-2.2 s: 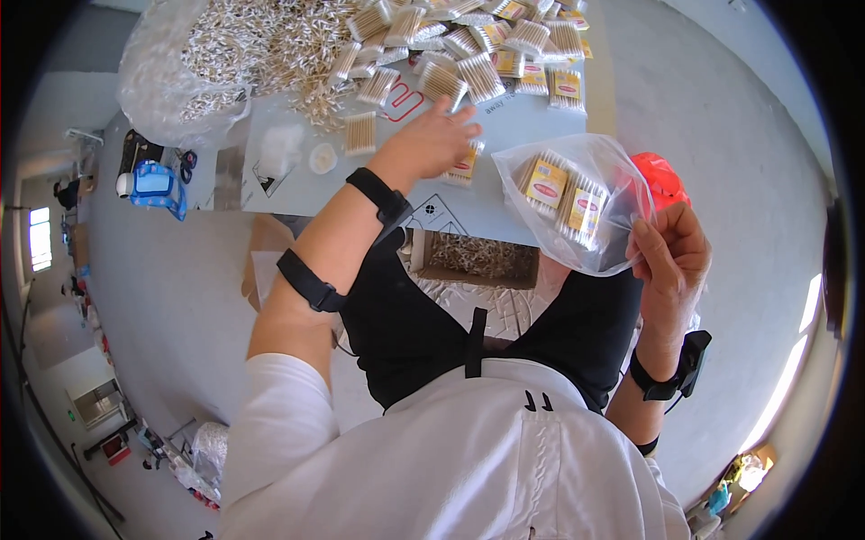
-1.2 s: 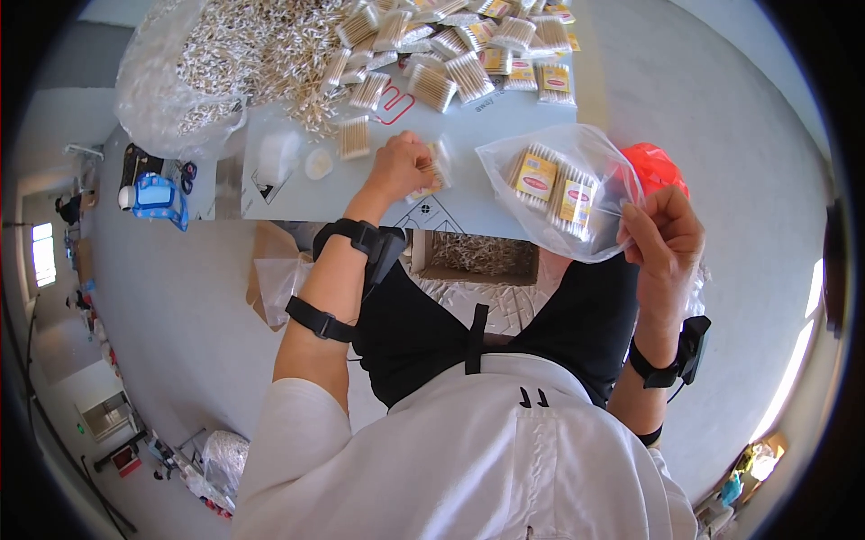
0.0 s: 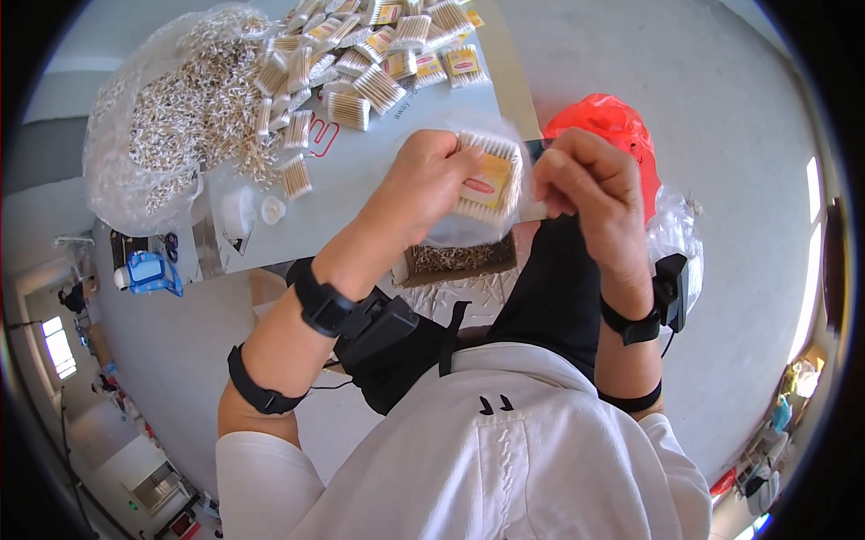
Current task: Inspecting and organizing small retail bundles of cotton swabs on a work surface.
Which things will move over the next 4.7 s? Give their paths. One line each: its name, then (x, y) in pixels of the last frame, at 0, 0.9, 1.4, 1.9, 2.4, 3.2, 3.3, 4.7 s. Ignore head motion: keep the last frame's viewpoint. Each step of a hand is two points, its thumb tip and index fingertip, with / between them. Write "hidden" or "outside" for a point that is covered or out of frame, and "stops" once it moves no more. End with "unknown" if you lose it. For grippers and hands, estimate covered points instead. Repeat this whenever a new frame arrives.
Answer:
clear plastic bag of swab packs: (480, 182) (473, 171) (471, 171) (489, 155) (482, 165) stops
yellow-label cotton swab pack: (485, 177) (442, 152) hidden hidden hidden hidden hidden hidden
yellow-label cotton swab pack: (295, 177) (295, 177) (295, 177) (295, 177) (295, 177) (353, 165) (368, 165) (390, 170)
yellow-label cotton swab pack: (347, 109) (347, 109) (347, 109) (347, 109) (347, 109) (347, 109) (347, 109) (348, 133)
left hand: (480, 153)/(483, 169) (437, 141)/(424, 147) (426, 150)/(400, 136) (404, 138)/(401, 128) (388, 126)/(384, 134) (344, 161)/(350, 162) (359, 158)/(366, 164) (355, 129)/(343, 143)
right hand: (537, 164)/(538, 179) (491, 213)/(508, 141) (525, 218)/(532, 127) (465, 173)/(437, 153) (488, 170)/(452, 142) (582, 166)/(581, 160) (580, 169)/(578, 161) (588, 174)/(586, 165)

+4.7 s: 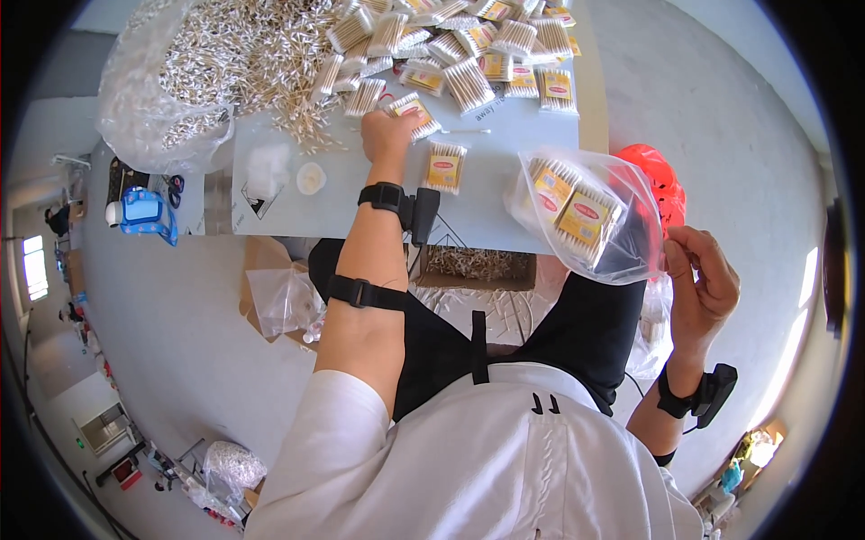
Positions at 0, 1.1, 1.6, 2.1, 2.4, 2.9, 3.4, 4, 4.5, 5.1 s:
clear plastic bag of swab packs: (581, 213) (581, 213) (576, 211) (589, 184) (575, 206) (568, 213) (568, 207) (561, 182) (548, 180) (543, 184)
yellow-label cotton swab pack: (443, 167) (445, 172) (430, 119) hidden hidden hidden hidden hidden hidden hidden
yellow-label cotton swab pack: (414, 117) (443, 162) (444, 148) (593, 234) (588, 239) (583, 227) (573, 199) hidden hidden hidden
left hand: (420, 115)/(401, 126) (449, 161)/(434, 167) (446, 147)/(420, 100) (588, 234)/(575, 197) (577, 213)/(572, 180) (566, 195)/(562, 172) (551, 167)/(549, 150) (533, 144)/(529, 135) (537, 148)/(544, 142) (537, 138)/(558, 139)
right hand: (670, 244)/(672, 237) (676, 242)/(684, 235) (642, 226)/(656, 230) (628, 203)/(631, 217) (619, 253)/(630, 209) (564, 263)/(602, 189) (568, 265)/(605, 189) (561, 218)/(568, 188) (554, 220)/(559, 185) (542, 200)/(543, 174)

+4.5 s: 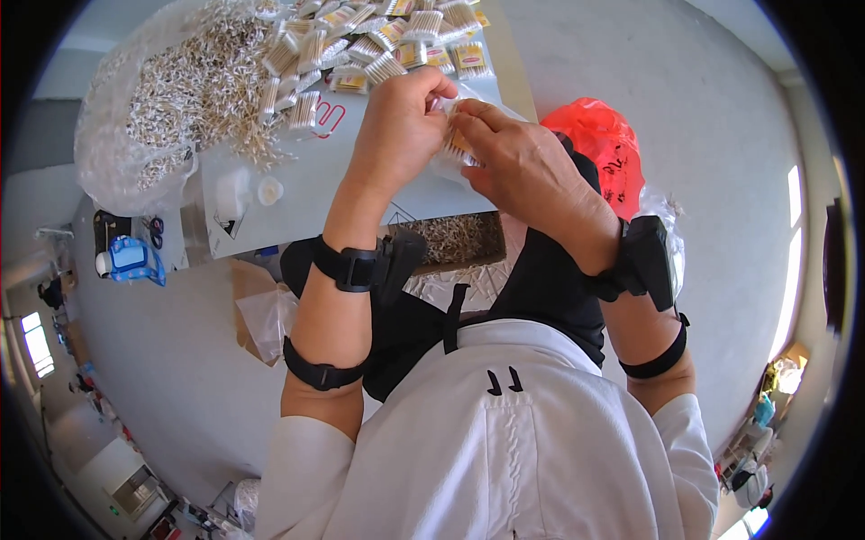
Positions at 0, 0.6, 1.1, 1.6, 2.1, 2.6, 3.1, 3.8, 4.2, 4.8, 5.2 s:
clear plastic bag of swab packs: (466, 135) (466, 141) (506, 158) (494, 147) (484, 149) (479, 138) (495, 123) (502, 132) (469, 148) (451, 169) (457, 168)
left hand: (443, 107)/(449, 100) (438, 97)/(457, 92) (465, 152)/(483, 142) (491, 183)/(486, 156) (490, 168)/(484, 163) (495, 147)/(481, 146) (473, 199)/(459, 70) (489, 127)/(496, 100) (407, 108)/(407, 115) (394, 173)/(391, 186) (391, 170)/(391, 180)
right hand: (476, 165)/(468, 132) (467, 155)/(460, 130) (537, 192)/(527, 167) (535, 166)/(545, 160) (530, 141)/(545, 155) (541, 115)/(561, 132) (572, 122)/(564, 93) (520, 122)/(527, 111) (584, 117)/(582, 114) (449, 173)/(450, 125) (449, 185)/(449, 127)

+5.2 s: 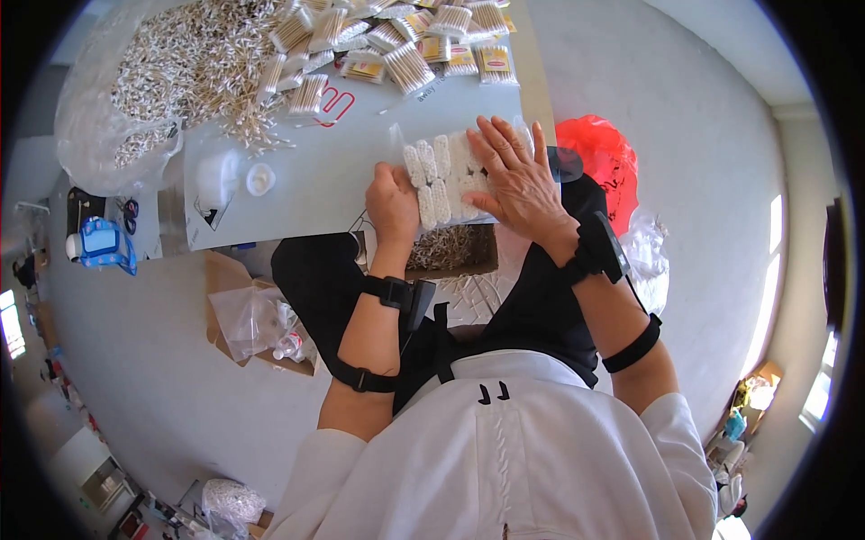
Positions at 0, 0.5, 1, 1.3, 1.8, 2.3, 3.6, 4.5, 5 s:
left hand: (395, 169)/(393, 179) (394, 162)/(391, 183) (425, 144)/(406, 174) (438, 161)/(410, 181) (449, 162)/(412, 172) (448, 160)/(412, 172) (428, 147)/(410, 170) stops
right hand: (463, 191)/(471, 130) (432, 211)/(439, 131) (437, 206)/(452, 131) (472, 171)/(490, 118) (434, 221)/(440, 126) (457, 219)/(458, 156) (452, 160)/(457, 132) (428, 175)/(440, 118) (453, 162)/(471, 106)

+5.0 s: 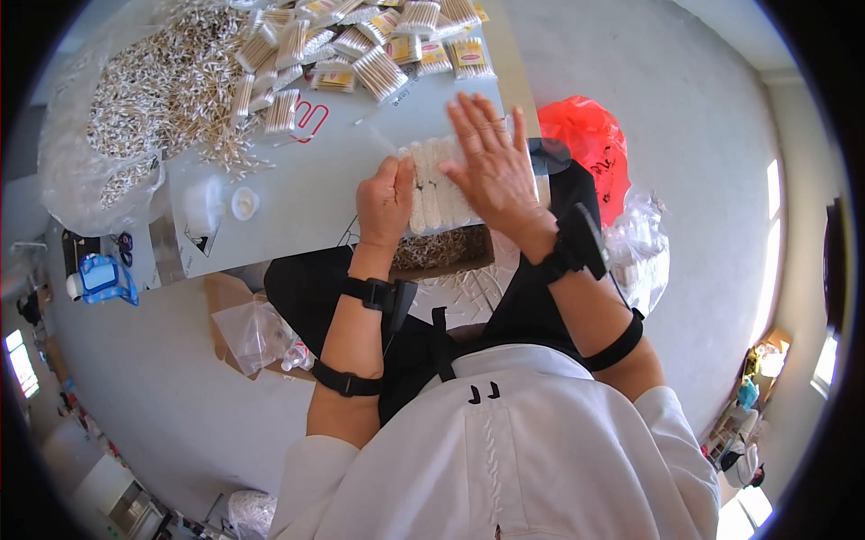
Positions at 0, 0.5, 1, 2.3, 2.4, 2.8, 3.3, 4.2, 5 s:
left hand: (412, 159)/(399, 178) (403, 165)/(406, 154) (408, 159)/(401, 182) (403, 155)/(391, 180) (403, 155)/(391, 181) (403, 156)/(391, 182) (406, 158)/(395, 182) (409, 157)/(397, 183) (414, 158)/(402, 180)
right hand: (435, 167)/(448, 107) (378, 234)/(385, 152) (451, 188)/(474, 123) (534, 179)/(533, 155) (534, 180)/(527, 157) (524, 183)/(520, 158) (512, 188)/(506, 161) (500, 185)/(494, 166) (476, 192)/(466, 171)

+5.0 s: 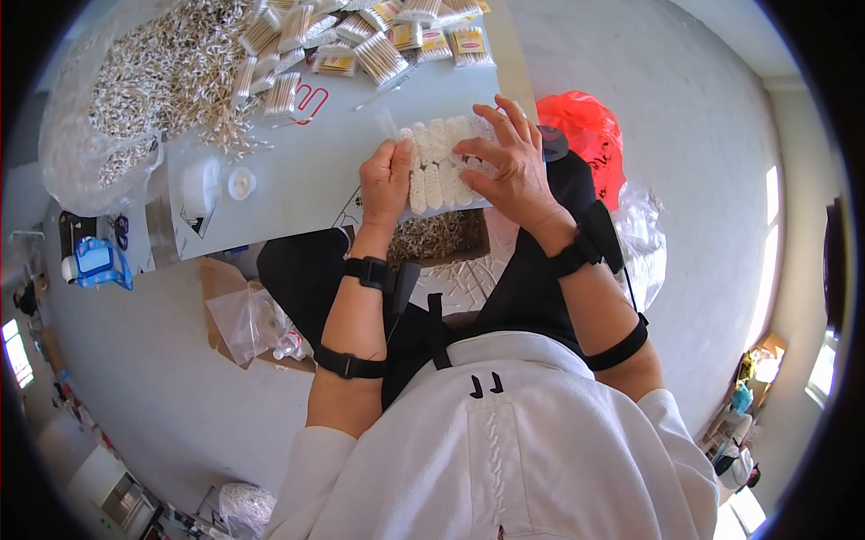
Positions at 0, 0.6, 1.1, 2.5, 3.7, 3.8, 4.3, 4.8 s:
right hand: (471, 176)/(462, 155) (456, 177)/(447, 153) (441, 176)/(435, 153) (535, 162)/(528, 138) (509, 166)/(505, 143) (508, 167)/(505, 142) unknown

